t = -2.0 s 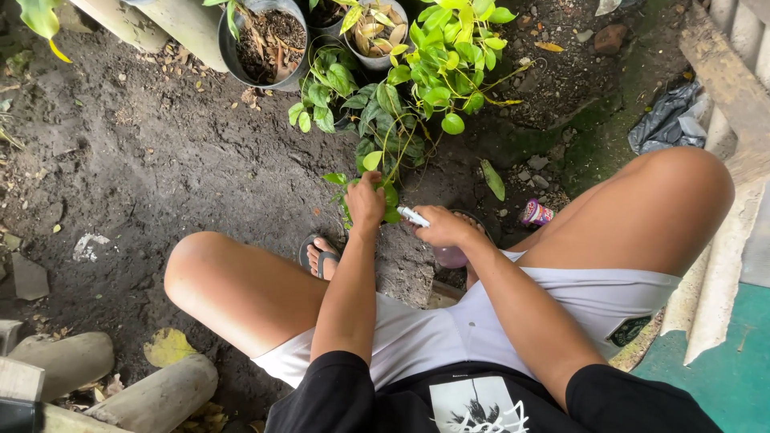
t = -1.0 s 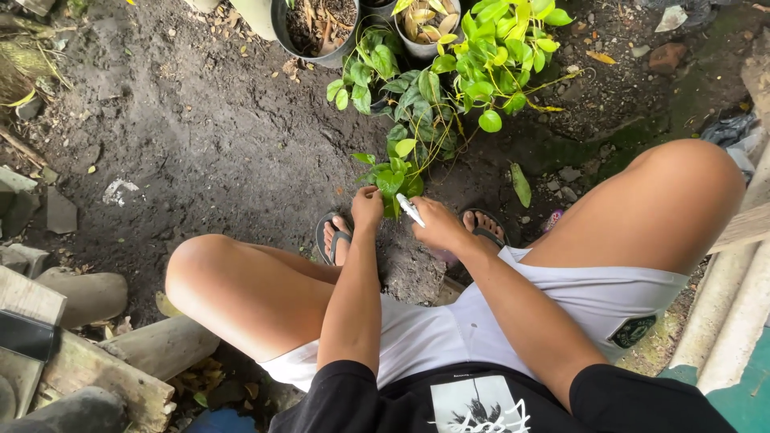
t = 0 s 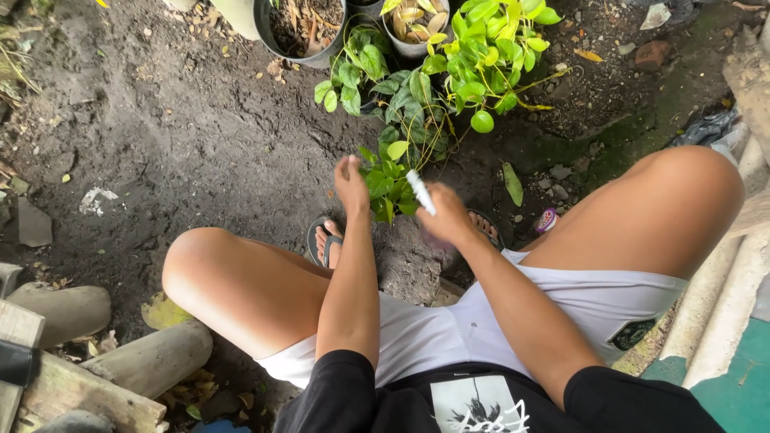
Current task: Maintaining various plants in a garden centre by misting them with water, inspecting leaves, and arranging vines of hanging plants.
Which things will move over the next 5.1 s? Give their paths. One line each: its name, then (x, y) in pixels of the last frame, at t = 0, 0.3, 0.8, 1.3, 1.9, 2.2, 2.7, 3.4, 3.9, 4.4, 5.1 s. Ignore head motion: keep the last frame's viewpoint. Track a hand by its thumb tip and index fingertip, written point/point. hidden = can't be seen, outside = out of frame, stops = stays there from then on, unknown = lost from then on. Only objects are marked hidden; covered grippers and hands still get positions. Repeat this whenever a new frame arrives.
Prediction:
pink spray bottle with white nozzle: (433, 221) (463, 193) (469, 181) (479, 166) stops
small green vine in black hanging pot: (387, 186) (387, 186) (387, 186) (387, 186) (373, 196) (372, 198) (376, 198) (376, 190) (391, 197) stops
left hand: (352, 157)/(346, 159) (434, 154)/(435, 152) (482, 178)/(470, 180) (383, 146)/(375, 153) (375, 173)/(367, 176) (358, 168)/(370, 175) (362, 168)/(369, 173) (350, 172)/(366, 182) (362, 161)/(365, 153) (381, 177)/(379, 171) (377, 179)/(368, 174)
right hand: (423, 212)/(423, 192) (459, 182)/(480, 167) (478, 172)/(477, 170) (439, 166)/(439, 149) (386, 180)/(379, 173) (375, 184)/(377, 176) (376, 180)/(377, 179) (386, 173)/(384, 170) (383, 172)/(406, 150) (394, 162)/(395, 171) (390, 176)/(392, 173)

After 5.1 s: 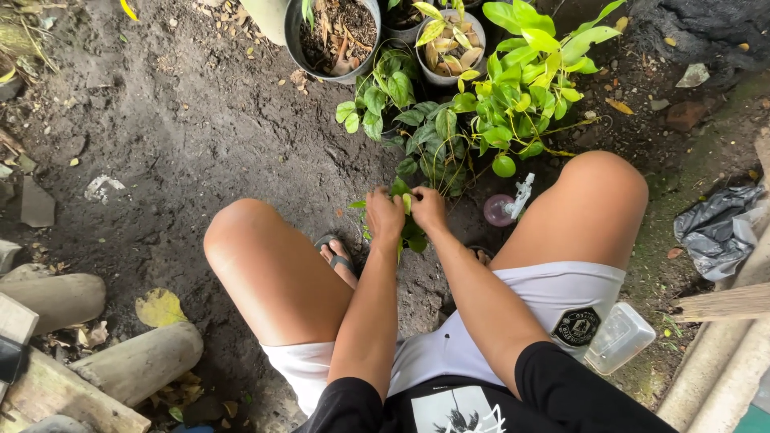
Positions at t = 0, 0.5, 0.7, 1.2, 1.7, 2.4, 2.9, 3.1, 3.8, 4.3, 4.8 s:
small green vine in black hanging pot: (407, 219) (407, 220) (407, 221) (401, 210) (401, 209) (402, 208) (401, 211) (402, 209) (402, 212) (396, 211) (388, 211)
left hand: (394, 198)/(385, 191) (402, 208)/(398, 202) (403, 208)/(397, 203) (370, 185)/(370, 177) (411, 212)/(404, 209) (406, 218)/(407, 212) (409, 217)/(405, 213) (407, 216)/(405, 212) (400, 214)/(399, 207) (345, 212)/(337, 212) (366, 209)/(369, 204)
right hand: (407, 197)/(408, 194) (402, 191)/(409, 198) (406, 184)/(408, 188) (430, 195)/(433, 192) (426, 202)/(421, 194) (412, 214)/(417, 194) (418, 208)/(419, 205) (417, 216)/(420, 205) (416, 211)/(415, 205) (418, 179)/(415, 172) (384, 209)/(384, 198)

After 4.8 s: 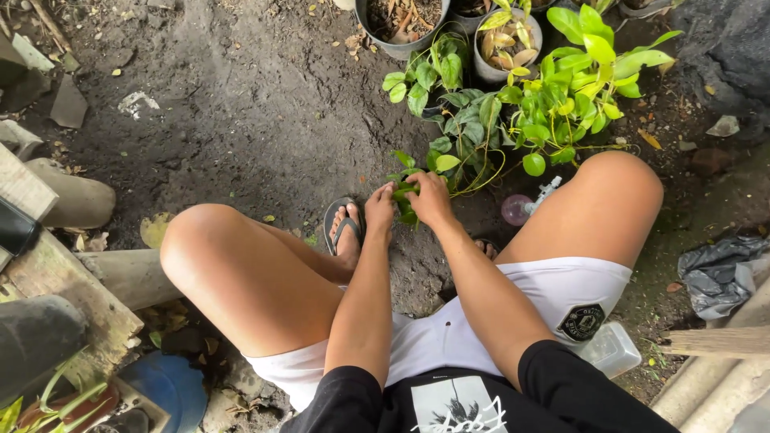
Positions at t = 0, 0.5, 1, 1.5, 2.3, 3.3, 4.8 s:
small green vine in black hanging pot: (415, 192) (417, 193) (421, 199) (425, 200) (421, 200) (437, 200) (444, 211)
left hand: (389, 188)/(390, 183) (399, 183)/(399, 187) (396, 186)/(398, 187) (393, 182)/(396, 180) (409, 198)/(406, 195) (425, 160)/(432, 165) (464, 133)/(477, 142)
right hand: (407, 191)/(409, 181) (406, 191)/(405, 187) (414, 178)/(423, 166) (415, 175)/(418, 164) (429, 197)/(426, 192) (479, 186)/(479, 189) (462, 186)/(454, 169)

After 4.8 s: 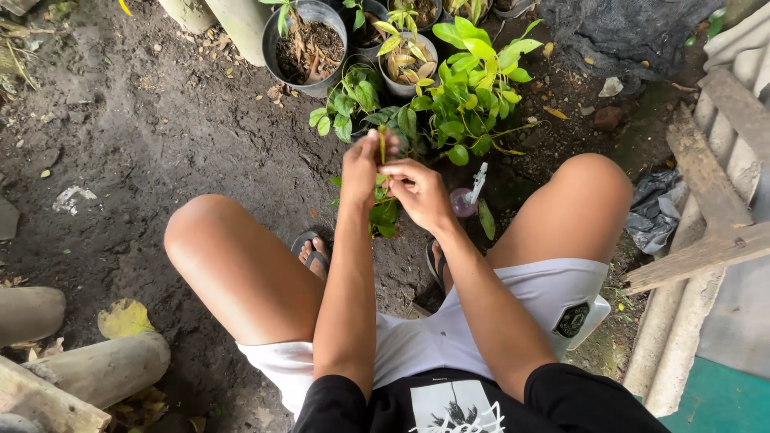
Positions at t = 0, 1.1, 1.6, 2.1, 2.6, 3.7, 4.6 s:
small green vine in black hanging pot: (378, 207) (365, 207) (374, 206) (366, 204) (365, 182) outside hidden
left hand: (378, 132)/(395, 137) (405, 161)/(414, 158) (388, 121)/(401, 121) (381, 135)/(389, 132) (388, 176)/(391, 176) outside unknown
right hand: (393, 180)/(379, 167) (427, 170)/(424, 164) (396, 116)/(398, 93) (373, 111)/(369, 108) (387, 90)/(377, 90) outside unknown

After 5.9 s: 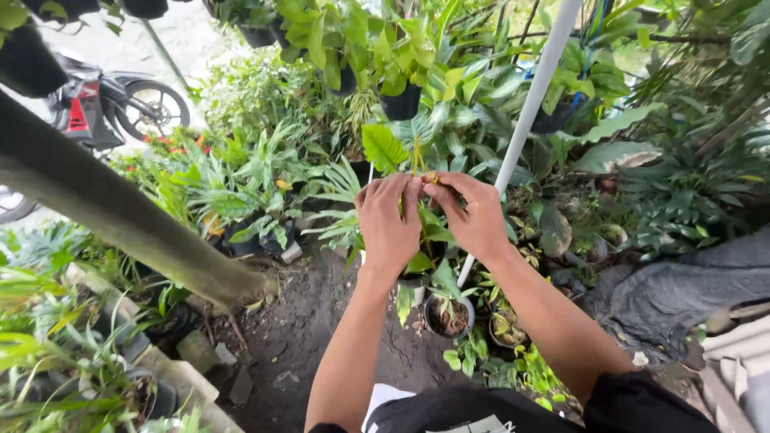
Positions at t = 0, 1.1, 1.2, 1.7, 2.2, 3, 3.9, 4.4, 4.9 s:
small green vine in black hanging pot: (415, 247) (434, 9) (433, 17) (412, 108) (433, 128) hidden hidden hidden hidden
dark green vine in pot with yellow hanger: (499, 373) (499, 373) (499, 373) (499, 373) (499, 373) (499, 373) (499, 373) (499, 373) (450, 376)
left hand: (416, 179)/(422, 199) outside outside (446, 24)/(455, 33) (463, 62)/(475, 69) (496, 358)/(490, 349) (474, 402)/(470, 395) (464, 424)/(461, 417) (474, 408)/(477, 414)
right hand: (430, 188)/(428, 190) outside outside outside (468, 30)/(476, 18) (575, 401)/(570, 393) (491, 414)/(496, 405) (482, 409)/(483, 412) (484, 403)/(472, 390)

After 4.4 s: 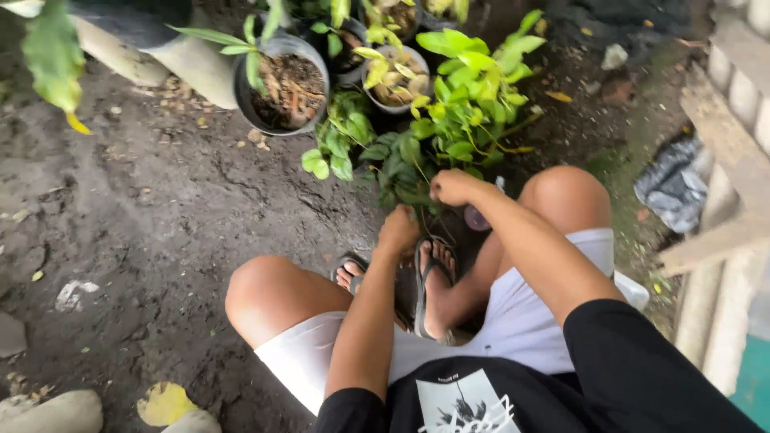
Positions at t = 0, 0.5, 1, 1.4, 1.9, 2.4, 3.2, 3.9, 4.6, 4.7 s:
dark green vine in pot with yellow hanger: (403, 168) (389, 174) (395, 176) (390, 169) (380, 169) (383, 168) (376, 173) (383, 184) (420, 202) (417, 204)
left hand: (413, 218)/(408, 211) (418, 197)/(425, 200) (397, 189)/(353, 176) (429, 183)/(423, 183) (419, 193)/(427, 192) (426, 198)/(427, 200) (431, 198)/(438, 195) (425, 150)/(425, 141) (421, 163)/(421, 160) (416, 162)/(417, 161)
right hand: (430, 190)/(434, 192) (430, 184)/(408, 174) (433, 187)/(430, 187) (438, 197)/(432, 194) (456, 175)/(465, 165) (447, 181)/(450, 174) (442, 184)/(437, 178) (438, 156)/(435, 141) (466, 119)/(460, 106) (462, 121)/(458, 109)

